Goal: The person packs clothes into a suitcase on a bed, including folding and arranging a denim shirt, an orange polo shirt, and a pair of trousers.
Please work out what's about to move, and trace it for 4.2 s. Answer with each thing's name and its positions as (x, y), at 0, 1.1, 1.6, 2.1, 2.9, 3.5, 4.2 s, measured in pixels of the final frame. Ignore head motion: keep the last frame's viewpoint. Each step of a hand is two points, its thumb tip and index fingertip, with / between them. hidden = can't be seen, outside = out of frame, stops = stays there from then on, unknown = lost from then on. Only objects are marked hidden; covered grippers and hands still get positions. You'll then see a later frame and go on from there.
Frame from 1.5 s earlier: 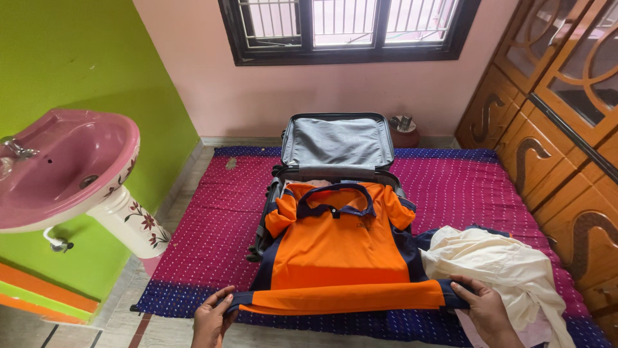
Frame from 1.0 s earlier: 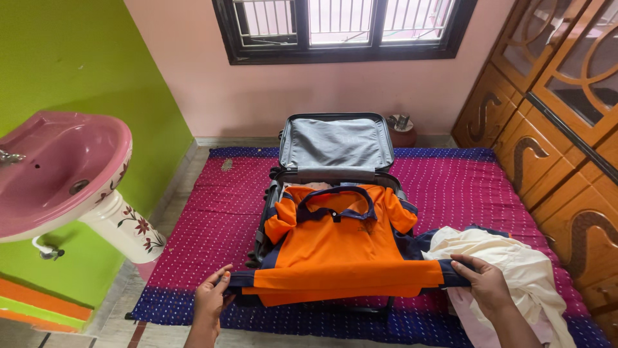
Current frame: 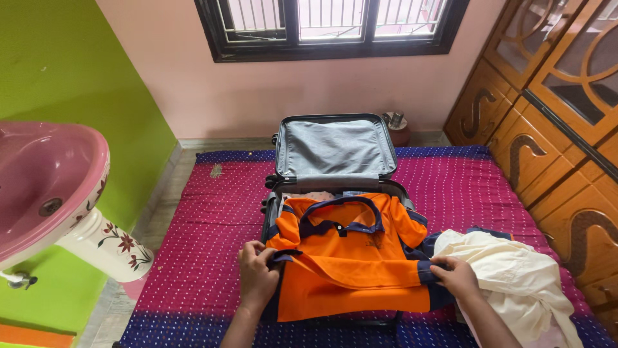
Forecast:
orange polo shirt with navy trim: (350, 259) (345, 246) (378, 235) (403, 223) (429, 212) (390, 185) (367, 195)
left hand: (280, 259)/(276, 250) (329, 275)/(333, 268) (312, 227)/(312, 221) (293, 200)/(297, 194) (278, 178)/(278, 175) (212, 118)/(204, 110) (241, 123)/(242, 107)
right hand: (431, 267)/(431, 261) (391, 237)/(384, 224) (466, 198)/(462, 185) (510, 200)/(509, 184) (538, 203)/(539, 194) (558, 183)/(559, 176) (553, 151)/(554, 148)

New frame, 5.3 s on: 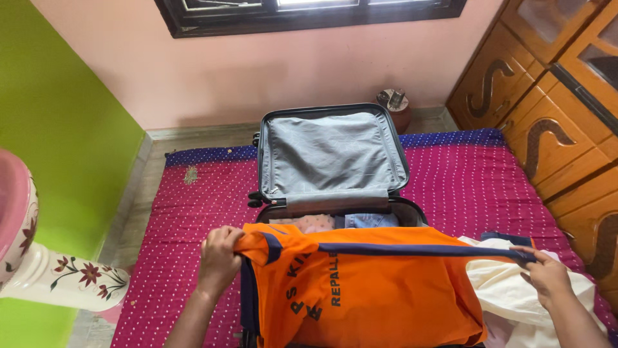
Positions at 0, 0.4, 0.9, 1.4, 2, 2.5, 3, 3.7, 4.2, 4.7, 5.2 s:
orange polo shirt with navy trim: (372, 278) (368, 290) (361, 290) (368, 283) (348, 280) (347, 268) (341, 270) (344, 271) (341, 271) (349, 281) (351, 274)
left hand: (236, 250)/(243, 236) (250, 311)/(254, 300) (276, 234)/(265, 221) (279, 238)/(281, 226) (235, 248)/(231, 240) (234, 242)/(229, 240) (240, 239)/(214, 237) (231, 274)/(228, 281) (225, 319)/(240, 321) (269, 337)/(248, 337) (265, 324)/(241, 320)
right hand: (521, 262)/(512, 246) (515, 302)/(493, 278) (457, 253)/(453, 247) (441, 252)/(434, 228) (448, 258)/(446, 244) (443, 202)/(440, 198) (437, 214)/(446, 210) (449, 224)/(452, 223) (454, 271)/(439, 281) (458, 299)/(454, 300) (455, 303)/(456, 294)

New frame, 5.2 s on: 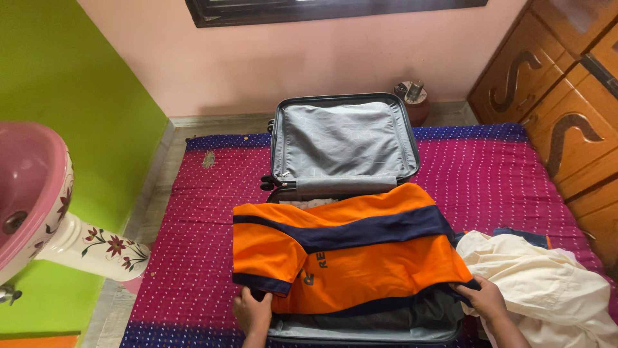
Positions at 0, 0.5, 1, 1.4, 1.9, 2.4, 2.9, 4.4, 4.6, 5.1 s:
orange polo shirt with navy trim: (352, 253) (355, 256) (357, 257) (359, 255) (362, 254) (361, 266) (358, 273) (352, 260) (346, 255) (347, 251)
left hand: (270, 294)/(247, 289) (269, 293)/(260, 303) (298, 295)/(274, 299) (285, 288)/(275, 281) (249, 255)/(249, 258) (266, 324)/(269, 307) (270, 344)/(265, 331) (237, 277)/(254, 274) (242, 258)/(254, 255) (231, 255)/(240, 251)
right hand: (454, 286)/(456, 279) (467, 279)/(467, 269) (474, 286)/(478, 279) (476, 285)/(479, 276) (486, 265)/(489, 260) (486, 291)/(489, 293) (485, 292)/(477, 295) (494, 272)/(495, 266) (483, 257)/(482, 254) (469, 259)/(474, 247)

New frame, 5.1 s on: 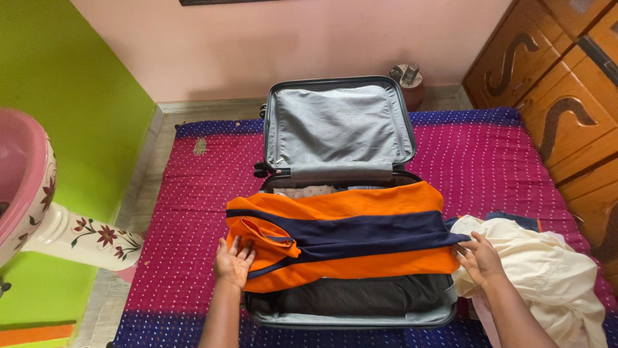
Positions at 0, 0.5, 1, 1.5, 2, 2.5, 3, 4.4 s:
orange polo shirt with navy trim: (343, 235) (342, 234) (341, 247) (340, 247) (341, 245) (335, 247) (347, 231) (344, 240)
left hand: (224, 240)/(233, 236) (257, 279)/(227, 278) (230, 282)/(215, 271) (294, 245)/(293, 239) (322, 238)/(332, 226) (302, 220)/(308, 206) (292, 179)/(296, 167) (254, 238)/(243, 218)
right hand: (464, 242)/(469, 230) (451, 255)/(450, 260) (471, 279)/(478, 273) (429, 244)/(430, 236) (401, 256)/(401, 226) (415, 222)/(407, 208) (430, 166)/(424, 156) (384, 237)/(368, 227)

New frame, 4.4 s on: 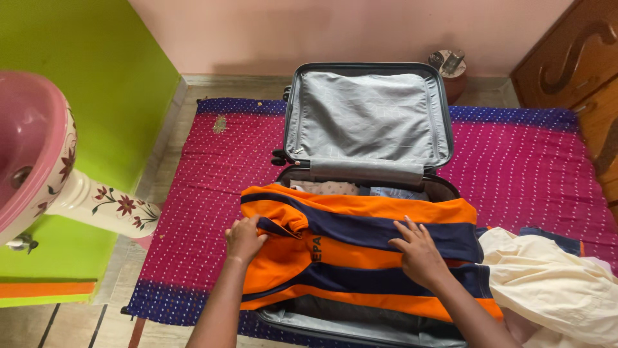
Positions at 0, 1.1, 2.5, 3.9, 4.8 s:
left hand: (266, 237)/(255, 215) (246, 265)/(215, 260) (237, 288)/(224, 265) (249, 242)/(253, 237) (247, 263)/(253, 263)
right hand: (407, 255)/(390, 241) (396, 277)/(401, 264) (280, 251)/(294, 245) (300, 258)/(296, 253) (289, 219)/(302, 197)

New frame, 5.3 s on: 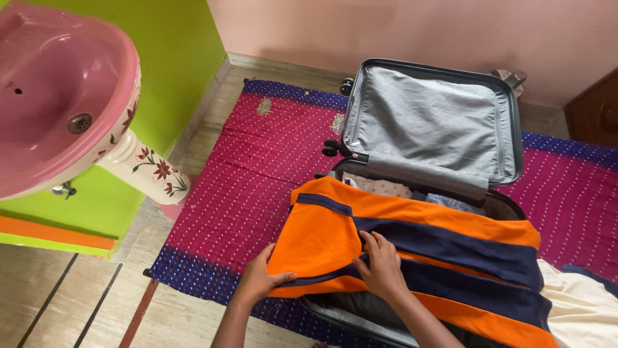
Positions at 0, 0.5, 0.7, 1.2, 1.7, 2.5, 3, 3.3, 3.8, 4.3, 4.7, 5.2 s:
orange polo shirt with navy trim: (408, 256) (404, 258) (404, 260) (416, 265) (393, 259) (370, 249) (369, 247) (364, 246) stops
left hand: (298, 278)/(280, 245) (276, 258)/(279, 269) (290, 270)/(285, 263) (297, 275)/(289, 247) (296, 276)/(291, 249) (295, 273)/(287, 248) (374, 277)/(368, 275) (385, 283)/(365, 266) (391, 278)/(376, 291) (376, 286)/(368, 266) (371, 274)/(365, 251) (291, 242)/(298, 249)
right hand: (354, 260)/(364, 231) (504, 294)/(530, 282) (571, 335)/(595, 346) (539, 337)/(546, 333) (487, 270)/(497, 261) (382, 300)/(388, 283) (396, 242)/(395, 234) (404, 232)/(382, 213) (398, 236)/(394, 230) (402, 240)/(387, 223) (415, 245)/(422, 225) (439, 253)/(437, 252)

